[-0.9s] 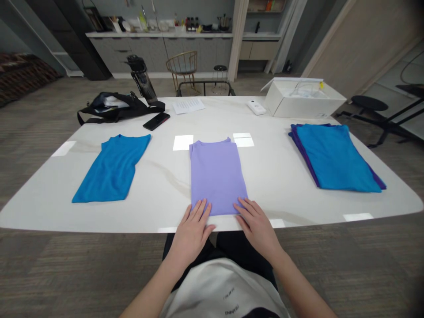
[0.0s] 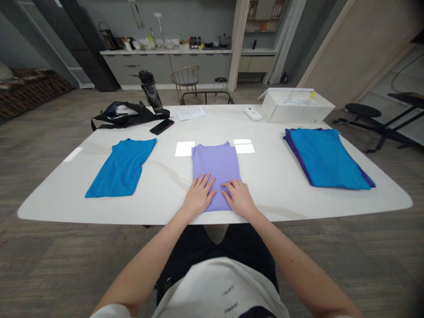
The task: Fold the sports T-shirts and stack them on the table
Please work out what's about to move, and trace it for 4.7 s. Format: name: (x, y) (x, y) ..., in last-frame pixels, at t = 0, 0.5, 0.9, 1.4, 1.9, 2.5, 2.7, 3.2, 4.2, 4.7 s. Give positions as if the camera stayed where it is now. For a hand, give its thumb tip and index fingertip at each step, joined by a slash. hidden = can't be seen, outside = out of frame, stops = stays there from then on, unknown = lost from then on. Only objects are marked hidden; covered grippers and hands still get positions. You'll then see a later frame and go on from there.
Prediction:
lavender T-shirt: (216, 174) (216, 174) (216, 174) (218, 178) (277, 162) outside (382, 178) (334, 151) (332, 154) (332, 154)
left hand: (215, 191)/(215, 179) (215, 194)/(215, 180) (200, 162)/(197, 154) (200, 157)/(197, 156) (246, 131)/(243, 135) (373, 157)/(360, 156) (335, 163)/(329, 163) unknown
right hand: (223, 192)/(222, 187) (223, 194)/(222, 187) (229, 154)/(233, 148) (226, 152)/(229, 150) (304, 140)/(308, 142) outside (405, 156)/(400, 155) (347, 122)/(351, 117) (346, 179)/(350, 173) (228, 166)/(226, 168)

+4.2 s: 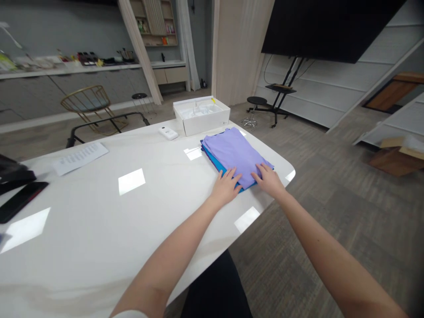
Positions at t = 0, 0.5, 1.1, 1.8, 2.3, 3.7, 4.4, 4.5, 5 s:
blue T-shirt with chest logos: outside outside outside outside (87, 266) (146, 255) (144, 251) (140, 252) (133, 248)
left hand: (240, 185)/(241, 175) (106, 247)/(116, 239) outside outside (167, 252)/(173, 253) (94, 214)/(96, 211) (122, 206)/(124, 206) (104, 208)/(106, 209) outside
right hand: (252, 174)/(253, 165) (127, 229)/(130, 229) outside outside (170, 233)/(174, 231) (124, 210)/(129, 203) (145, 190)/(144, 187) (142, 189)/(142, 188) (115, 211)/(121, 207)

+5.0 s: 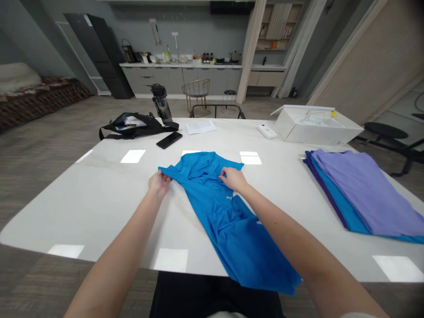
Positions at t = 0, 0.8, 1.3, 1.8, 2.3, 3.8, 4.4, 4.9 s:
blue T-shirt with chest logos: (225, 212) (223, 214) (226, 212) (228, 212) (227, 210) (231, 185) (235, 181) (234, 179)
left hand: (165, 169)/(163, 170) (187, 165)/(189, 161) (191, 159)/(191, 154) (189, 164)/(184, 157) (186, 182)/(186, 175) (200, 136)/(199, 135) (234, 174)/(233, 172) (198, 185)/(203, 180)
right hand: (221, 176)/(223, 176) (224, 166)/(222, 167) (265, 164)/(267, 162) (262, 171)/(269, 164) (270, 191)/(268, 186) (247, 136)/(248, 137) (246, 169)/(241, 169) (278, 184)/(271, 175)

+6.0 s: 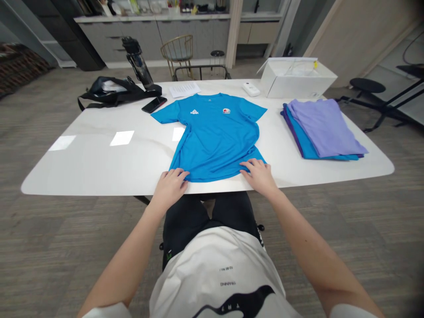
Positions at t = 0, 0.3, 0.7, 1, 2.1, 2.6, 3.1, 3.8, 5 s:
blue T-shirt with chest logos: (216, 141) (214, 141) (215, 140) (216, 143) (215, 152) stops
left hand: (183, 181)/(188, 173) (170, 181)/(176, 175) (166, 184)/(175, 178) (174, 190)/(180, 185) (189, 134)/(189, 130) (190, 117)/(186, 112) (179, 108)/(172, 107) (181, 103)/(175, 99) (209, 146)/(206, 135)
right hand: (242, 171)/(241, 165) (261, 170)/(259, 166) (278, 179)/(274, 177) (274, 183)/(269, 180) (239, 137)/(239, 135) (235, 115)/(238, 113) (239, 103)/(246, 103) (230, 99)/(234, 97) (221, 139)/(224, 129)

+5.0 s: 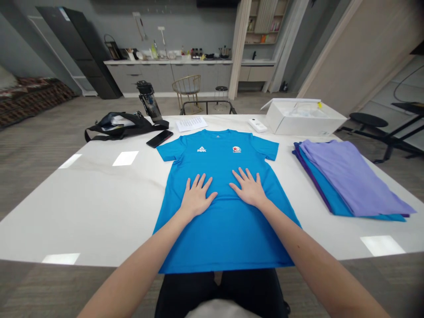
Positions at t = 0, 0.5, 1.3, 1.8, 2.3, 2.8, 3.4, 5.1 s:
blue T-shirt with chest logos: (222, 190) (222, 190) (222, 190) (222, 190) (222, 190) (222, 190) (222, 190) (226, 182)
left hand: (216, 193)/(213, 177) (213, 227)/(213, 206) (198, 233)/(196, 213) (194, 225)/(193, 204) (202, 157)/(198, 149) (187, 147)/(182, 142) (181, 145)/(172, 142) (237, 127)/(238, 127)
right hand: (230, 184)/(233, 171) (246, 220)/(245, 201) (263, 229)/(262, 212) (252, 217)/(250, 199) (243, 157)/(247, 150) (253, 143)/(257, 141) (253, 141)/(261, 139) (267, 131)/(268, 135)

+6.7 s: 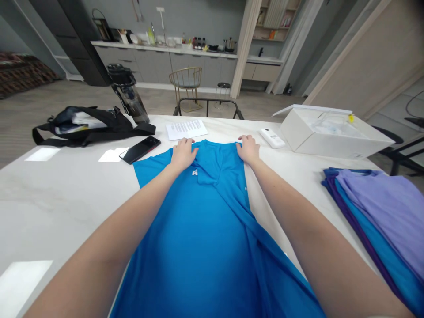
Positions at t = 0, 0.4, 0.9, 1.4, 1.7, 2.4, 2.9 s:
blue T-shirt with chest logos: (204, 223) (207, 237) (205, 242) (197, 240) (197, 240) (195, 237) (194, 243)
left hand: (198, 149)/(196, 144) (211, 180)/(214, 174) (237, 245)/(238, 235) (299, 311)/(298, 290) (318, 306)/(316, 293) outside outside
right hand: (237, 143)/(238, 140) (232, 184)/(230, 181) (266, 248)/(266, 238) (330, 310)/(326, 299) outside outside outside

